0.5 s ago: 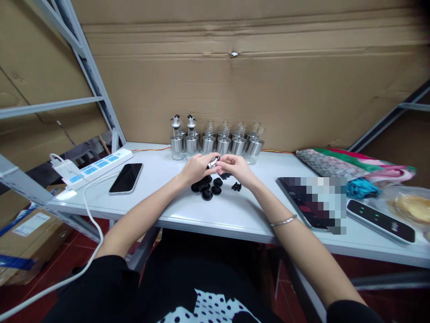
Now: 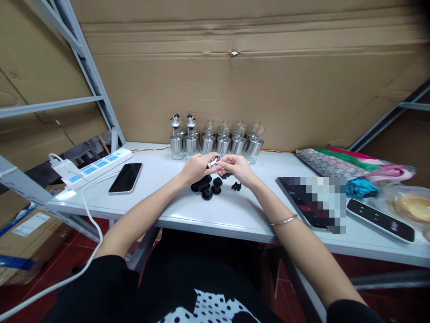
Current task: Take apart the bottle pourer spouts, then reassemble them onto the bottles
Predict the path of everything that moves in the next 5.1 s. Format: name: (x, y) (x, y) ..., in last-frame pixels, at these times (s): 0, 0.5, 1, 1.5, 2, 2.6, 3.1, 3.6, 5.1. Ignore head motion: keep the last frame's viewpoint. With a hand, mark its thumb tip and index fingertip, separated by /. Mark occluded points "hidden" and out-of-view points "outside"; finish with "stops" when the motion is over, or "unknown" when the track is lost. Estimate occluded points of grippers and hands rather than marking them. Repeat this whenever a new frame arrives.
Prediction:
silver pourer spout with black lever: (214, 162) (213, 164) (212, 165) (211, 166) (210, 167) (210, 167) (211, 167) (213, 165) (248, 148)
glass bottle with steel sleeve: (208, 144) (208, 144) (208, 144) (208, 144) (208, 144) (208, 144) (208, 144) (208, 144) (232, 164)
left hand: (219, 166)/(218, 157) (221, 171)/(218, 157) (217, 171)/(217, 160) (217, 171)/(216, 163) (218, 172)/(215, 164) (217, 171)/(215, 165) (216, 171)/(218, 162) (217, 171)/(216, 152) (233, 133)/(231, 130)
right hand: (217, 163)/(219, 165) (218, 162)/(219, 165) (218, 163)/(218, 168) (215, 165)/(216, 171) (214, 167)/(216, 172) (214, 168)/(216, 173) (216, 162)/(216, 171) (218, 160)/(214, 160) (262, 134)/(256, 149)

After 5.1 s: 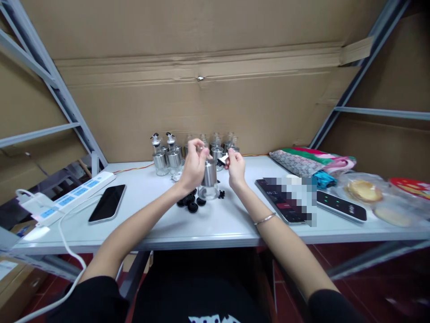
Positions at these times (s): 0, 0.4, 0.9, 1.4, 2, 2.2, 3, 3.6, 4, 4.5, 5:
silver pourer spout with black lever: (224, 159) (224, 163) (226, 158) (214, 169) (214, 172) (213, 174) (200, 134) (188, 134) (191, 138) stops
glass bottle with steel sleeve: (210, 176) (217, 201) (213, 199) (211, 200) (211, 200) (210, 201) (199, 164) (189, 155) stops
left hand: (205, 148)/(204, 146) (220, 179)/(218, 173) (222, 187)/(211, 163) (223, 188)/(213, 163) (221, 188)/(213, 168) (221, 188)/(213, 169) (206, 147)/(200, 131) (192, 141)/(189, 132) (193, 145)/(190, 136) (184, 159)/(184, 145) (172, 167)/(174, 153)
right hand: (232, 146)/(231, 159) (229, 146)/(228, 158) (229, 137)/(231, 149) (218, 152)/(222, 162) (217, 154)/(220, 165) (215, 156)/(218, 167) (233, 143)/(221, 156) (228, 149)/(220, 161) (227, 148)/(221, 161) (228, 154)/(232, 151) (232, 156)/(232, 157)

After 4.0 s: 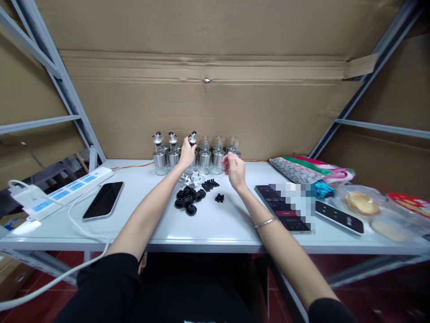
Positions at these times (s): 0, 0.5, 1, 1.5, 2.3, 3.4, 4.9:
silver and white spout body: hidden hidden hidden hidden (184, 174) (205, 173) (205, 173)
left hand: (195, 146)/(192, 137) (185, 159)/(186, 145) (172, 167)/(175, 153) (184, 179)/(190, 183) (189, 172)/(190, 171) (203, 180)/(204, 172) (203, 185)/(205, 178)
right hand: (230, 152)/(222, 164) (229, 158)/(233, 155) (233, 159)/(233, 160) (227, 163)/(228, 157) (217, 165)/(216, 161) (206, 172)/(206, 169) (218, 193)/(218, 193)

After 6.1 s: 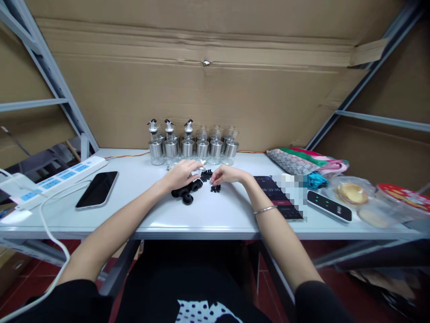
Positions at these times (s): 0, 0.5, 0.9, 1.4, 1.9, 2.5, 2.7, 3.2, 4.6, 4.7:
small black spout cap: hidden hidden hidden (210, 183) (209, 171) (209, 160) (209, 160) hidden hidden hidden
left hand: (200, 176)/(202, 169) (200, 176)/(202, 169) (200, 176)/(202, 169) (200, 176)/(202, 169) (201, 176)/(203, 169) (201, 176)/(204, 170) (202, 176)/(205, 170) (202, 173)/(206, 165) (195, 178)/(197, 179) (195, 176)/(197, 176)
right hand: (213, 187)/(211, 184) (210, 187)/(209, 184) (209, 187)/(209, 184) (210, 186)/(209, 183) (210, 176)/(210, 175) (209, 160)/(211, 159) (208, 160)/(210, 161) (209, 152)/(204, 157) (210, 151)/(207, 159) (211, 151)/(208, 159)

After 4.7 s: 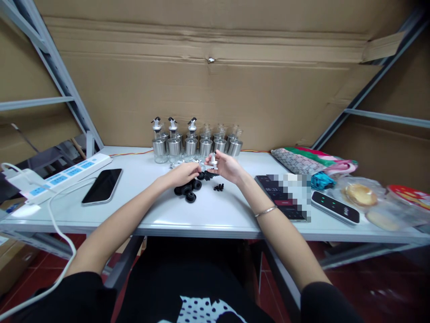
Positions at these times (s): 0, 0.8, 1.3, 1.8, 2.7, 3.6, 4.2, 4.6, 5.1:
silver and white spout body: (212, 161) (215, 157) (218, 155) (213, 153) (212, 156) (209, 157) (206, 156) stops
black ribbed stopper: (199, 174) (203, 167) (207, 169) (207, 162) (207, 159) (204, 158) (201, 157) stops
left hand: (198, 174)/(200, 175) (200, 164)/(203, 165) (202, 170)/(206, 169) (204, 165)/(203, 162) (204, 163)/(202, 160) (202, 161)/(207, 151) (200, 158)/(205, 152) (196, 152)/(203, 151) (198, 153)/(202, 154)
right hand: (214, 149)/(211, 157) (217, 146)/(213, 153) (222, 144)/(217, 151) (220, 144)/(212, 149) (217, 148)/(212, 152) (215, 151)/(211, 149) (214, 151)/(210, 152) (212, 156)/(210, 154) (212, 156)/(209, 155)

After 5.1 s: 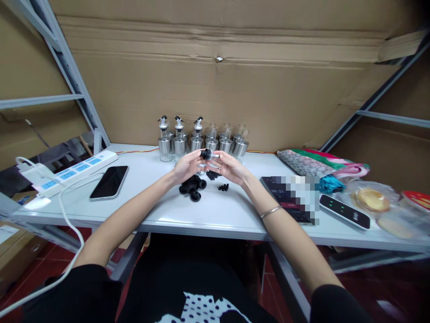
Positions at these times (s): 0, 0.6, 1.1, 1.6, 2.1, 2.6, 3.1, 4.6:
silver and white spout body: (210, 154) (210, 156) (210, 156) (209, 162) (208, 164) (207, 167) hidden (209, 166)
black ribbed stopper: (205, 154) (205, 155) (205, 155) (207, 160) (207, 159) (206, 162) (206, 166) (208, 162)
left hand: (204, 152)/(208, 153) (204, 154)/(208, 153) (204, 154)/(207, 152) (208, 161)/(211, 157) (207, 163)/(208, 158) (206, 166)/(202, 167) (204, 169)/(200, 170) (208, 164)/(202, 168)
right hand: (218, 156)/(215, 154) (218, 157)/(214, 156) (217, 157)/(213, 156) (210, 158)/(210, 159) (208, 162)/(209, 159) (207, 166)/(208, 161) (209, 171)/(207, 164) (209, 165)/(212, 161)

